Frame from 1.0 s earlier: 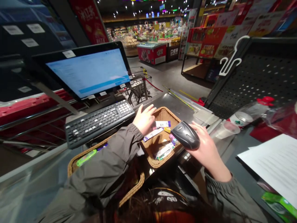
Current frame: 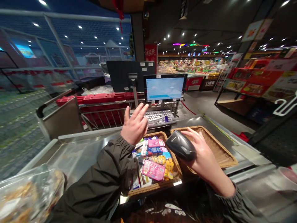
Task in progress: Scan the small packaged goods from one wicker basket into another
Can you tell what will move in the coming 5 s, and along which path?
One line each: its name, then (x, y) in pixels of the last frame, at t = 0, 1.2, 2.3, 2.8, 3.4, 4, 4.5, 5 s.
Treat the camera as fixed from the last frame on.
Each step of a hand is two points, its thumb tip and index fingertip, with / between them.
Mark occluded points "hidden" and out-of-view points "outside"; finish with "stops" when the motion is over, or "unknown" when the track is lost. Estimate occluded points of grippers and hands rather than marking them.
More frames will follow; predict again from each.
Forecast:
black barcode scanner: (181, 146) (178, 138) (212, 130) (213, 129) (213, 127) (175, 138) (168, 141) (173, 139)
white and purple slim packet: (159, 120) (156, 143) hidden hidden hidden hidden hidden hidden
white and purple slim packet: hidden hidden (192, 144) (191, 144) (191, 137) (164, 127) (152, 145) (153, 140)
left hand: (146, 125)/(146, 125) (148, 146)/(149, 145) (190, 148)/(189, 144) (189, 148)/(188, 144) (188, 134)/(188, 134) (155, 132)/(154, 128) (146, 150)/(146, 147) (145, 140)/(145, 141)
right hand: (181, 154)/(178, 143) (178, 146)/(176, 137) (210, 135)/(211, 129) (212, 135)/(213, 131) (210, 133)/(212, 125) (177, 147)/(172, 135) (170, 149)/(165, 140) (174, 148)/(170, 138)

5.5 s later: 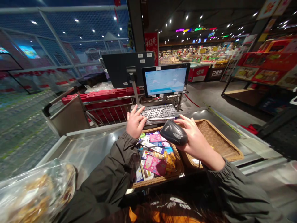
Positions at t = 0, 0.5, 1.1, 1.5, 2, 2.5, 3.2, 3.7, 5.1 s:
black barcode scanner: (174, 133) (173, 134) (173, 132) (175, 131) (209, 125) (231, 127) (231, 125) (222, 128) (180, 132)
white and purple slim packet: (160, 119) (160, 120) (155, 129) (155, 138) hidden hidden hidden hidden hidden
pink pen: (190, 138) (190, 138) (190, 138) (190, 138) (190, 138) (192, 138) (193, 140) (183, 118) (161, 119)
left hand: (145, 119)/(147, 122) (145, 118)/(146, 122) (149, 128)/(149, 132) (146, 137)/(146, 141) (175, 137)/(173, 135) (195, 137)/(195, 136) (199, 136)/(196, 133) (184, 116)/(184, 116) (152, 122)/(151, 122)
right hand: (175, 141)/(172, 131) (175, 141)/(171, 131) (174, 141)/(171, 131) (176, 139)/(174, 131) (207, 132)/(207, 124) (228, 134)/(229, 126) (228, 131)/(229, 123) (222, 133)/(219, 124) (181, 141)/(178, 131)

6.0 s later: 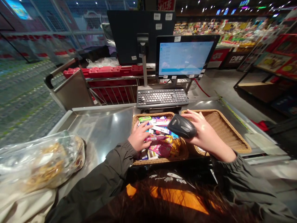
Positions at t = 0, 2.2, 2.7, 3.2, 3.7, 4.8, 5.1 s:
black barcode scanner: (182, 126) (249, 125) (247, 124) (252, 123) (235, 118) (194, 123) (194, 127)
pink pen: (156, 138) hidden hidden hidden (151, 155) stops
white and purple slim packet: hidden (205, 127) (211, 126) (219, 124) (206, 95) (163, 102) (162, 115)
left hand: (150, 141)/(149, 140) (200, 130)/(201, 129) unknown
right hand: (183, 135)/(179, 125) (245, 131)/(246, 121) (242, 130)/(245, 121) (247, 130)/(250, 120) (232, 126)/(234, 115) (194, 133)/(191, 123) (193, 138)/(190, 127)

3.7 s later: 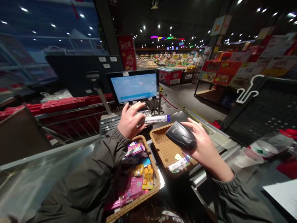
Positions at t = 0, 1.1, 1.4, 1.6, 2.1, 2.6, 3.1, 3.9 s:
black barcode scanner: (181, 136) (143, 156) (148, 159) (151, 162) (169, 153) (208, 138) (212, 134) (211, 135)
white and purple slim packet: (157, 119) (118, 136) (121, 149) (123, 157) (130, 153) hidden hidden hidden
left hand: (145, 123)/(144, 120) (99, 148)/(98, 143) (106, 159)/(105, 154) (112, 168)/(110, 164) (120, 177)/(121, 168) (169, 147)/(174, 138) (179, 145)/(183, 140) (177, 142)/(180, 136)
right hand: (182, 145)/(179, 134) (145, 169)/(140, 157) (149, 172)/(145, 160) (152, 174)/(149, 160) (170, 163)/(167, 151) (206, 145)/(207, 135) (209, 140)/(211, 131) (208, 141)/(209, 131)

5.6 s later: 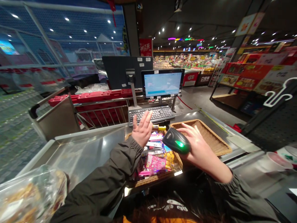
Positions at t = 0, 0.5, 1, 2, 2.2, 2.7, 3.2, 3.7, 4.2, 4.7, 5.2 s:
black barcode scanner: (176, 141) (178, 142) (183, 141) (234, 135) (237, 135) (234, 131) (233, 130) (234, 132) (212, 133) (180, 143) (177, 144)
small yellow packaged item: (159, 128) (159, 135) (157, 140) hidden hidden hidden hidden hidden hidden hidden hidden
pink and blue correction tape pack: (204, 149) (204, 149) (204, 149) (204, 149) (204, 151) (203, 151) (198, 143) (201, 136) (187, 118) (156, 130) (152, 130)
left hand: (150, 126)/(153, 125) (151, 132)/(153, 133) (153, 154)/(153, 150) (197, 149)/(203, 143) (196, 152)/(205, 150) (200, 151)/(200, 148) (195, 142)/(196, 140) (200, 137)/(200, 134) (183, 119)/(183, 117) (152, 133)/(151, 130) (147, 134)/(147, 131)
right hand: (180, 149)/(175, 138) (181, 151)/(177, 139) (185, 149)/(181, 139) (231, 141)/(233, 134) (234, 141)/(236, 133) (231, 136)/(233, 129) (230, 135)/(232, 128) (232, 137)/(233, 129) (213, 137)/(209, 129) (183, 150)/(177, 140) (179, 152)/(174, 141)

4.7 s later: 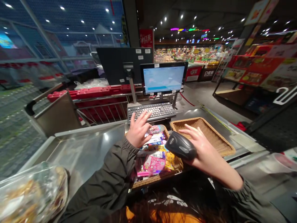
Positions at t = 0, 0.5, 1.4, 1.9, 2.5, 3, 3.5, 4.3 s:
black barcode scanner: (181, 145) (178, 146) (186, 141) (197, 140) (232, 136) (238, 135) (241, 137) (213, 134)
pink and blue correction tape pack: (155, 129) (151, 130) (157, 133) (160, 130) (162, 128) (162, 128) (162, 128) hidden
white and purple slim packet: (193, 157) (193, 157) (193, 157) (193, 157) (193, 157) (195, 158) (199, 150) (180, 126)
left hand: (151, 133)/(150, 130) (146, 134)/(146, 131) (157, 134)/(154, 134) (159, 132)/(159, 127) (195, 148)/(198, 144) (199, 154)/(198, 153) (198, 144)/(197, 144) (175, 123)/(173, 121)
right hand: (184, 153)/(178, 142) (179, 155)/(174, 143) (189, 150)/(184, 139) (199, 147)/(196, 137) (229, 142)/(231, 133) (234, 141)/(236, 131) (237, 143)/(240, 132) (212, 142)/(210, 132)

